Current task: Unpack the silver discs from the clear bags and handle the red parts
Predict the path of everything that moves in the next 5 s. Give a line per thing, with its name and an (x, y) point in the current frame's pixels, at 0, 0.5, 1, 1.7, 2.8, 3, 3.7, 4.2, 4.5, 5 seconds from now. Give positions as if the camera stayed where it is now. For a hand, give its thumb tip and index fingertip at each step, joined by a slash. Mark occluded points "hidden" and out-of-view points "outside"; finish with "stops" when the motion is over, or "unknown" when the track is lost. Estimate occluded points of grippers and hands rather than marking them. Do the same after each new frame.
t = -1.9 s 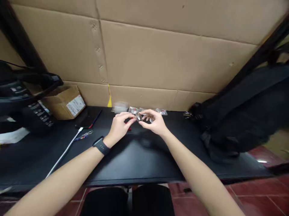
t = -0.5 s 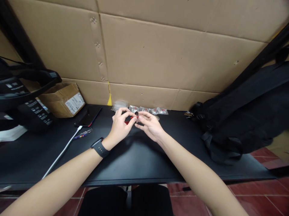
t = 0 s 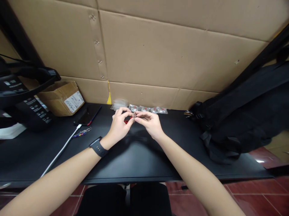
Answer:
silver metal disc: (135, 116) (136, 117) (136, 120) (144, 129) (144, 129) (144, 129) (144, 129) (144, 129) (144, 129) (143, 131)
silver metal disc: hidden hidden hidden (153, 118) (134, 116) (133, 117) (133, 119) (128, 116) (123, 117) (132, 118)
small red pin: hidden hidden (139, 121) (145, 125) stops
small red pin: hidden hidden hidden hidden hidden hidden (135, 120) (127, 113) (121, 114) (130, 118)
left hand: (134, 118)/(134, 118) (134, 118)/(134, 118) (136, 121)/(138, 115) (126, 122)/(126, 123) (137, 118)/(139, 117) (134, 119)/(135, 120) (132, 116)/(134, 115) (128, 114)/(129, 116) (122, 116)/(122, 118) (131, 117)/(130, 118)
right hand: (136, 120)/(138, 117) (137, 119)/(137, 120) (142, 119)/(142, 121) (154, 122)/(151, 119) (135, 122)/(136, 116) (134, 123)/(135, 117) (138, 118)/(137, 120) (149, 115)/(147, 112) (154, 121)/(152, 118) (143, 131)/(140, 129)

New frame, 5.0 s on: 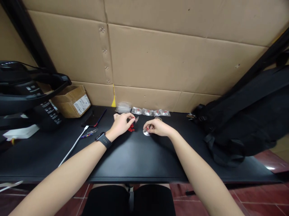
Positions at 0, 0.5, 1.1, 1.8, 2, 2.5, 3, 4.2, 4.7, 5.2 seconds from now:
silver metal disc: (146, 132) (141, 121) (140, 120) (153, 113) (154, 114) (155, 112) (157, 111) (154, 128) (149, 130) (149, 123)
silver metal disc: (136, 119) (140, 121) (138, 120) (151, 113) (152, 114) (153, 111) (155, 110) (153, 128) (148, 130) (148, 123)
small red pin: (148, 128) (144, 119) (142, 119) (154, 113) (155, 113) (156, 112) (159, 110) hidden hidden hidden
small red pin: (134, 119) (135, 119) (135, 120) (150, 112) (151, 113) (152, 111) hidden hidden hidden hidden
left hand: (135, 119)/(135, 120) (140, 121)/(139, 122) (134, 115)/(135, 120) (120, 115)/(123, 116) (119, 117)/(122, 116) (120, 114)/(124, 112) (143, 136)/(147, 136) (149, 144)/(154, 141) (147, 144)/(154, 140) (146, 144)/(152, 141)
right hand: (147, 132)/(143, 131) (142, 122)/(139, 116) (138, 127)/(138, 115) (148, 119)/(149, 110) (149, 118)/(150, 110) (150, 116)/(151, 108) (153, 115)/(154, 106) (153, 139)/(154, 130) (154, 133)/(150, 128) (149, 126)/(148, 121)

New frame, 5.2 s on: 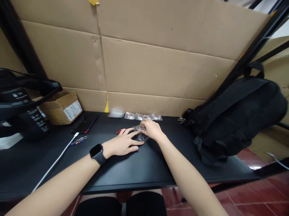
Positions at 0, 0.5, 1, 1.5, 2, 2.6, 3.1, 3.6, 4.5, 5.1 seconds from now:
silver metal disc: (142, 128) (140, 129) (139, 131) (137, 129) (137, 128) (151, 117) (148, 117) (145, 117) (145, 117) hidden
silver metal disc: (141, 128) (139, 129) (138, 131) (137, 129) (136, 128) (150, 117) (147, 117) hidden hidden hidden
silver metal disc: hidden hidden hidden hidden hidden (150, 125) (150, 125) (150, 125) (149, 128) (138, 123)
small red pin: hidden hidden hidden hidden (139, 128) (153, 116) hidden hidden hidden hidden
small clear plastic bag: (141, 133) (138, 133) (139, 131) (138, 130) (138, 129) (151, 117) (147, 117) stops
left hand: (138, 149)/(144, 146) (135, 134)/(137, 129) (135, 131)/(132, 135) (134, 134)/(138, 126) (131, 131)/(134, 123) (127, 127)/(129, 120) (121, 124)/(123, 119) (122, 127)/(123, 129) (126, 130)/(125, 132) (129, 125)/(129, 127)
right hand: (142, 131)/(141, 127) (144, 134)/(144, 134) (144, 134)/(146, 132) (141, 133)/(137, 127) (140, 132)/(139, 124) (154, 118)/(155, 111) (151, 117)/(151, 112) (149, 122)/(148, 120) (149, 132)/(148, 127) (138, 129)/(138, 122)

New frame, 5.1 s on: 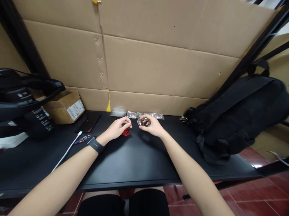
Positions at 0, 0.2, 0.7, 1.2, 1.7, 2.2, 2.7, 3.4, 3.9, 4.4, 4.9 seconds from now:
silver metal disc: (140, 122) (136, 122) (132, 123) (134, 125) (133, 125) (136, 130) (141, 133) stops
silver metal disc: hidden hidden hidden hidden hidden hidden hidden (151, 127) (149, 124) (142, 120) (134, 123)
small red pin: (131, 125) (132, 124) (130, 124) (133, 124) (135, 126) (137, 127) (142, 131) (143, 132) (143, 132) (143, 132) hidden
left hand: (131, 124)/(131, 126) (132, 125)/(132, 126) (132, 125)/(130, 120) (132, 127)/(132, 122) (130, 125)/(132, 122) (136, 131)/(136, 123) (125, 127)/(127, 124) (127, 129)/(130, 126) (129, 124)/(129, 121) (133, 125)/(129, 118) (136, 125)/(131, 117)
right hand: (140, 128)/(140, 121) (137, 128)/(138, 120) (132, 131)/(134, 122) (136, 123)/(135, 127) (135, 126)/(135, 129) (138, 125)/(139, 129) (143, 128)/(145, 128) (150, 129)/(149, 125) (147, 126)/(148, 124) (140, 125)/(141, 120) (133, 131)/(135, 121)

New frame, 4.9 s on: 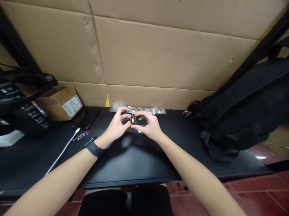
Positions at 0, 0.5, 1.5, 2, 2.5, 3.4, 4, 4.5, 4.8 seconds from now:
silver metal disc: (140, 131) (140, 131) (141, 129) (139, 122) (136, 121) (143, 117) stops
silver metal disc: (133, 119) (133, 121) (130, 131) (133, 123) (135, 122) (142, 117) stops
small red pin: hidden hidden (144, 127) (142, 121) (139, 122) (146, 118) stops
small red pin: (130, 119) (129, 122) (127, 127) (130, 123) (133, 121) (139, 119) stops
left hand: (135, 121)/(130, 112) (133, 121)/(128, 111) (132, 127)/(135, 123) (131, 123)/(134, 120) (134, 122)/(132, 119) (118, 121)/(119, 117) (116, 118)/(118, 115) (118, 117)/(117, 114) (111, 112)/(114, 110)
right hand: (132, 127)/(135, 117) (136, 119)/(135, 123) (144, 129)/(143, 128) (142, 122)/(141, 123) (136, 125)/(135, 119) (140, 123)/(139, 114) stops

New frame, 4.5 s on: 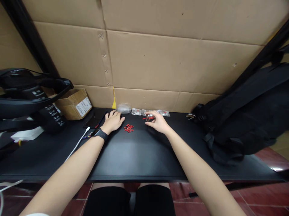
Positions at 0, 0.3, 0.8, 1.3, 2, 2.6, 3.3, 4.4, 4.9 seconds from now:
silver metal disc: (148, 118) (149, 117) (152, 115) (154, 118) (149, 129) (147, 129) (144, 127) (144, 126) (142, 124)
silver metal disc: (147, 118) (147, 117) (151, 115) (153, 118) (149, 129) (146, 129) (143, 127) (144, 126) (141, 124)
small red pin: (151, 119) (151, 119) (155, 116) (157, 117) (153, 130) (149, 129) (145, 127) (146, 126) (144, 125)
small clear plastic bag: hidden hidden (136, 116) (144, 130) (143, 126) (144, 127) (141, 130) (142, 126) (141, 124)
left hand: (124, 117)/(123, 115) (118, 113)/(120, 111) (135, 121)/(134, 122) (145, 145)/(150, 139) (145, 144)/(150, 137) (144, 145)/(150, 138) (133, 127)/(143, 127) (135, 124)/(137, 121) (136, 126)/(139, 117)
right hand: (146, 123)/(144, 114) (146, 123)/(145, 114) (150, 120)/(149, 112) (152, 124)/(153, 114) (152, 136)/(154, 132) (146, 129)/(149, 123) (152, 133)/(149, 127) (147, 131)/(143, 128) (147, 127)/(144, 122)

